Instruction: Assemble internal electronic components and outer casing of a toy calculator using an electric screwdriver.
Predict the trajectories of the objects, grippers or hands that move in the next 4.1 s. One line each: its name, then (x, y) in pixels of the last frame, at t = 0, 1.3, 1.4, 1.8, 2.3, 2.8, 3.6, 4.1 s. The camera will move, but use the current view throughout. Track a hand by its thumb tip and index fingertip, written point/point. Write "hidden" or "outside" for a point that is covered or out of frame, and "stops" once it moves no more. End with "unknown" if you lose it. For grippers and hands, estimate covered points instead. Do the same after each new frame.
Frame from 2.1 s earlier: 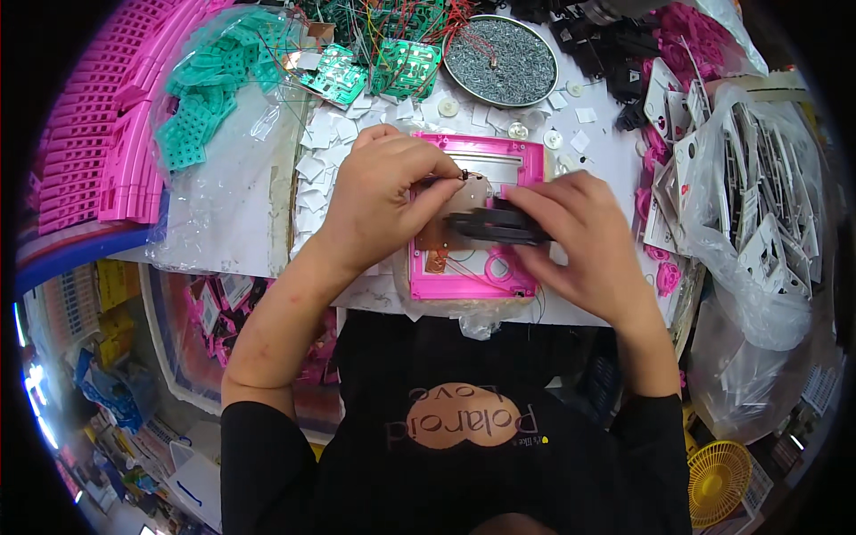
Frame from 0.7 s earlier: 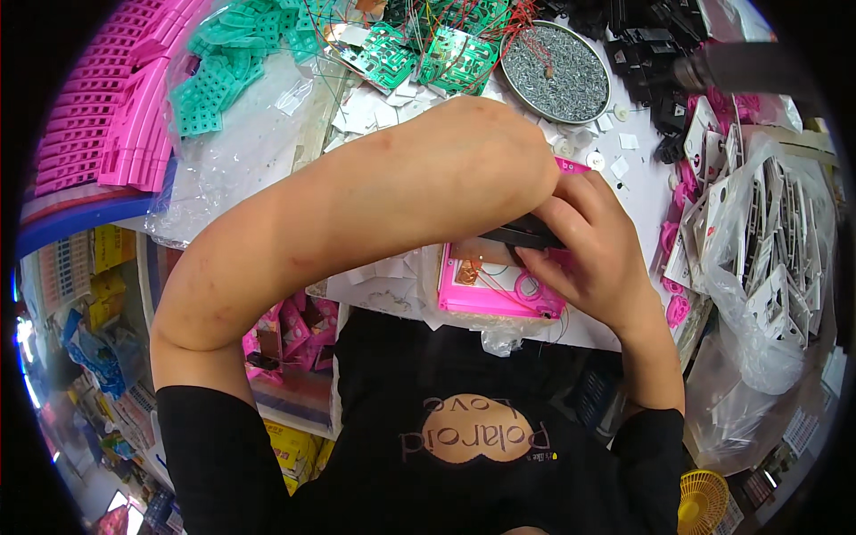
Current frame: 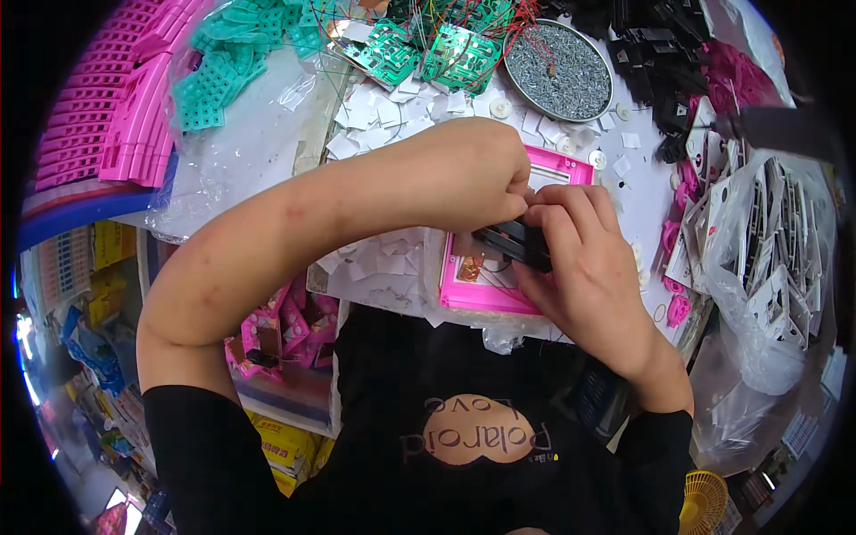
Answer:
black plastic mechanism: (519, 243) (525, 226) (525, 226) (525, 226) (525, 226) (525, 226) (520, 228) (519, 230)
electric screwdriver: (789, 131) (789, 131) (789, 131) (738, 65) (765, 252) (748, 330) (719, 267) (700, 282)
left hand: (507, 207)/(493, 197) (549, 89)/(557, 89) (552, 90)/(559, 90) (563, 76)/(555, 77) (545, 200)/(553, 190) (524, 258)/(537, 243) (496, 256)/(504, 211) (496, 259)/(502, 217)
right hand: (532, 264)/(536, 212) (560, 249)/(580, 181) (640, 191)/(681, 136) (735, 38)/outside (787, 272)/(796, 194) (726, 417)/(761, 312) (607, 268)/(646, 185) (537, 275)/(588, 208)

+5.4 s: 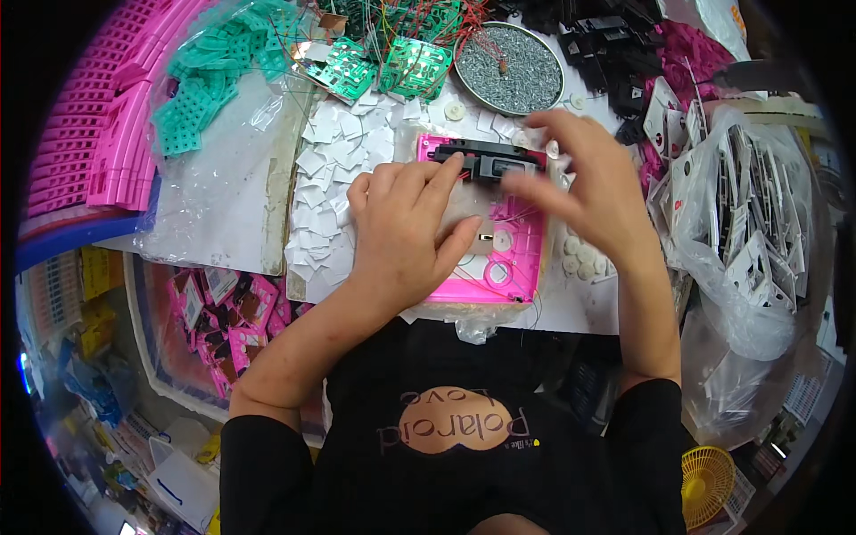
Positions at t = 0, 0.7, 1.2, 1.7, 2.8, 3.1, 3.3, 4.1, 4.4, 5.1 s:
black plastic mechanism: (487, 159) (487, 162) (487, 162) (487, 162) (508, 166) (511, 168) (501, 167) hidden hidden hidden
electric screwdriver: (769, 78) (687, 155) (731, 109) (730, 138) (702, 127) (675, 118) (678, 69) (741, 166) stops
left hand: (469, 224)/(457, 162) (505, 99)/(501, 90) (536, 87)/(526, 77) (532, 117)/(532, 109) (486, 183)/(499, 155) (489, 185)/(502, 154) (485, 183)/(497, 151) (219, 363)/(209, 346) (279, 345)/(267, 338) (609, 102)/(645, 94)
right hand: (522, 163)/(536, 136) (706, 169)/(631, 6) (646, 98)/(629, 30) (662, 122)/(660, 47) (597, 104)/(606, 71) (538, 106)/(556, 107) (596, 98)/(560, 50) (671, 84)/(664, 69) (670, 56)/(671, 49) (684, 67)/(689, 68)

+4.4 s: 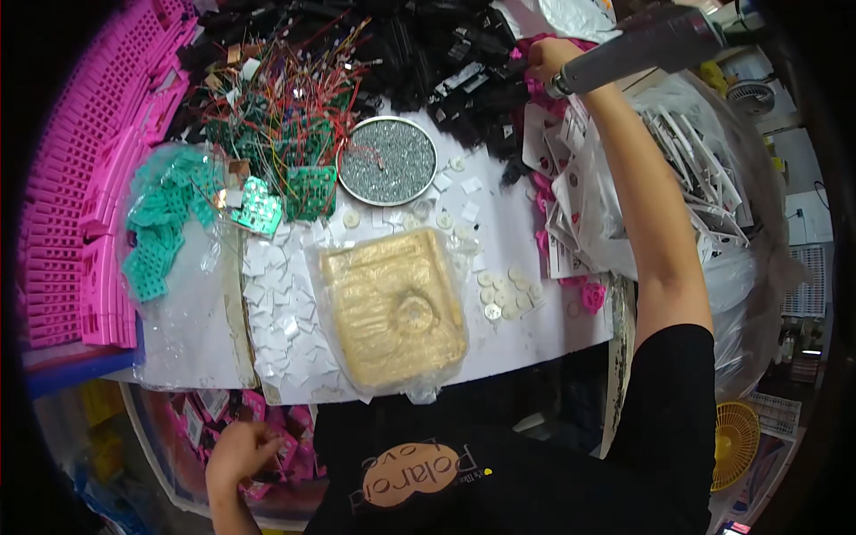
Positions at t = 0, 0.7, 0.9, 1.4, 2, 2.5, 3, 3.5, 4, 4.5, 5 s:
pink plastic dial: hidden hidden hidden hidden (437, 111) (415, 121) (362, 154) (399, 336) (415, 312) stops
bunch of pink dials: hidden (562, 87) (532, 72) (526, 93) (526, 142) (509, 152) stops
left hand: (277, 445)/(265, 442) (489, 148)/(519, 124) (466, 128)/(498, 111) (481, 161)/(478, 134) (477, 205)/(489, 152) (428, 115)/(420, 90) (374, 145)/(354, 128) (405, 342)/(371, 291) (409, 366)/(412, 328) (392, 369)/(405, 332) (391, 363)/(403, 329)
right hand: (539, 71)/(538, 63) (560, 72)/(565, 70) (539, 81)/(543, 81) (539, 65)/(537, 60) (526, 135)/(502, 110) (554, 136)/(535, 101) (531, 318)/(522, 291) (416, 331)/(412, 312) (423, 303)/(429, 296) (531, 346)/(544, 336) (536, 294)/(575, 271)

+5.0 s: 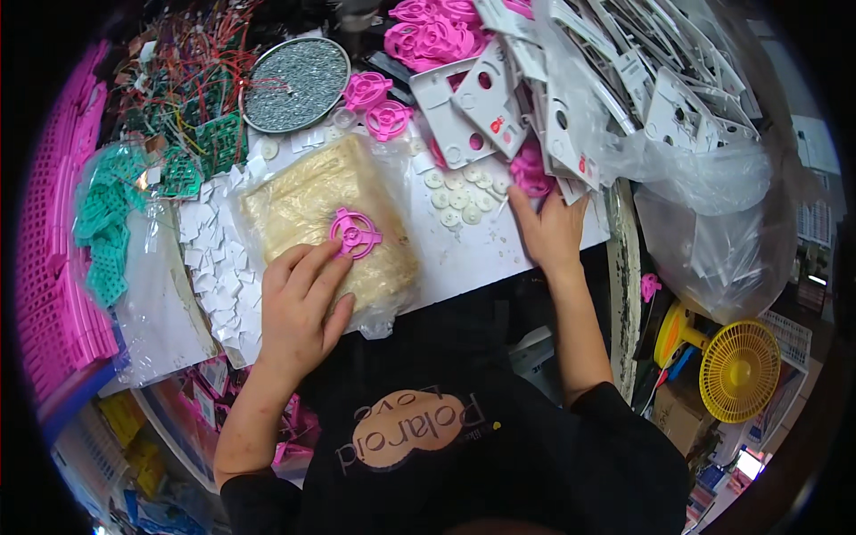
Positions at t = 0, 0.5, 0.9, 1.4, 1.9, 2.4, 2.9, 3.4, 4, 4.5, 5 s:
pink casing with keypad holes: hidden hidden hidden hidden hidden (351, 230) (296, 228) (313, 232) (365, 213) (330, 211) (317, 238)
gray printed faceplate: hidden hidden hidden hidden hidden outside (483, 8) outside (277, 250) (241, 275) (257, 296)
left hand: (344, 299)/(346, 258) (366, 309)/(357, 265) (115, 254)/(102, 262) (130, 265)/(117, 263) (69, 219)/(53, 226) (292, 324)/(222, 266) (255, 283)/(251, 242) (271, 289)/(277, 246) (276, 284)/(281, 232) (253, 292)/(186, 240) (262, 295)/(203, 246)
right hand: (509, 193)/(554, 163) (575, 231)/(582, 209) (535, 202)/(531, 194) (431, 240)/(421, 225) (433, 253)/(422, 238) (360, 342)/(311, 236) (482, 6)/(506, 1) (708, 75)/(718, 52) (417, 321)/(396, 235) (362, 249)/(338, 187) (322, 323)/(305, 237)

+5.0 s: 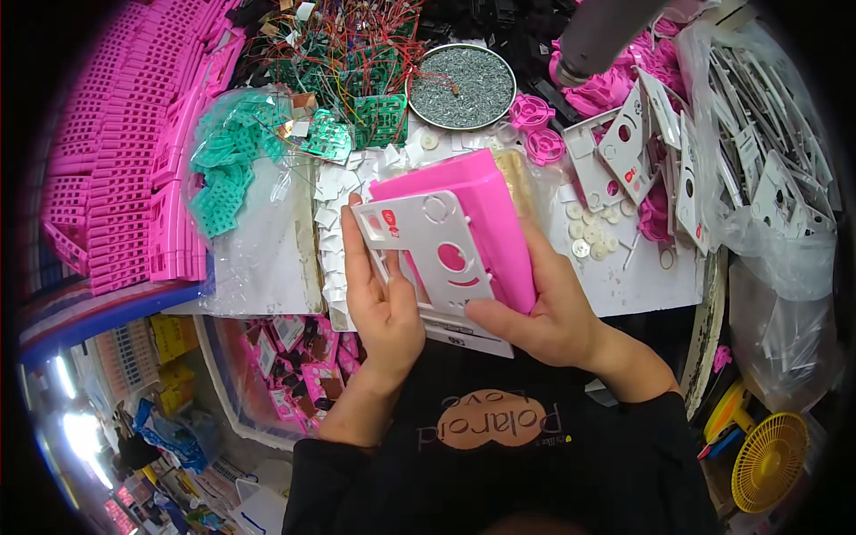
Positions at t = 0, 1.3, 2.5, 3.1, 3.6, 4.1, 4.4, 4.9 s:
pink casing with keypad holes: (475, 234) (462, 252) (430, 228) (467, 175) (470, 238) (472, 230) stops
gray printed faceplate: (431, 267) (429, 288) (421, 246) (465, 220) hidden hidden hidden hidden
left hand: (397, 269)/(349, 207) (389, 304)/(348, 239) (312, 192)/(346, 199) (382, 236)/(386, 217) (403, 265)/(434, 245) (482, 304)/(497, 257) (477, 300)/(497, 255) (474, 287)/(486, 264)
right hand: (472, 309)/(470, 229) (470, 305)/(451, 238) (496, 284)/(477, 256) (521, 242)/(506, 210) (518, 246)/(504, 187) (593, 206)/(591, 176) (577, 244)/(589, 234) (522, 244)/(517, 227)

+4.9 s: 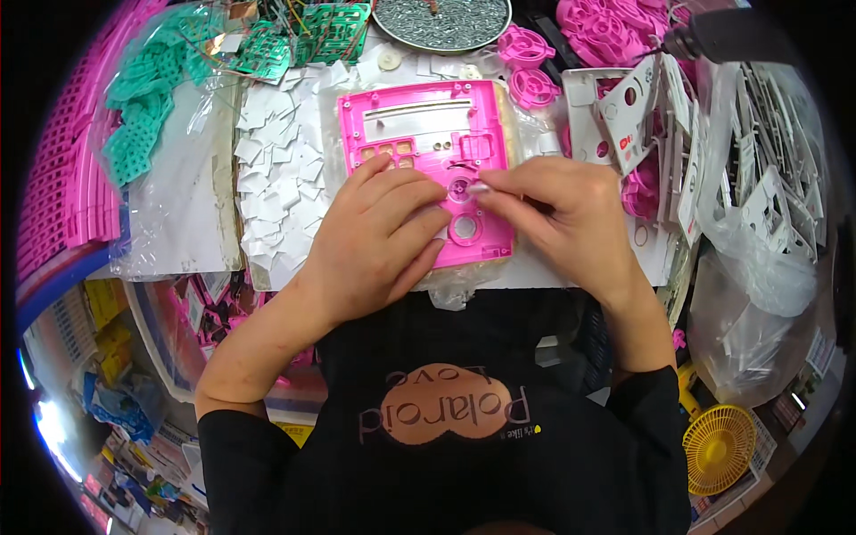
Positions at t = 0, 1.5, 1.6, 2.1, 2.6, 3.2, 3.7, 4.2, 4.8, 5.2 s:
electric screwdriver: (742, 36) hidden hidden (701, 151) (705, 232) (676, 211) (631, 181) (712, 43) hidden hidden
green rubber keypad: hidden hidden hidden hidden hidden hidden hidden (121, 143) (286, 164) (392, 224)
left hand: (427, 243)/(446, 216) (460, 18)/(452, 18) (465, 12)/(452, 13) (473, 149)/(469, 139) (467, 217)/(462, 211) (476, 229)/(458, 191) (467, 226)/(455, 191) (166, 131)/(156, 131) (260, 189)/(268, 161) (380, 241)/(407, 229)

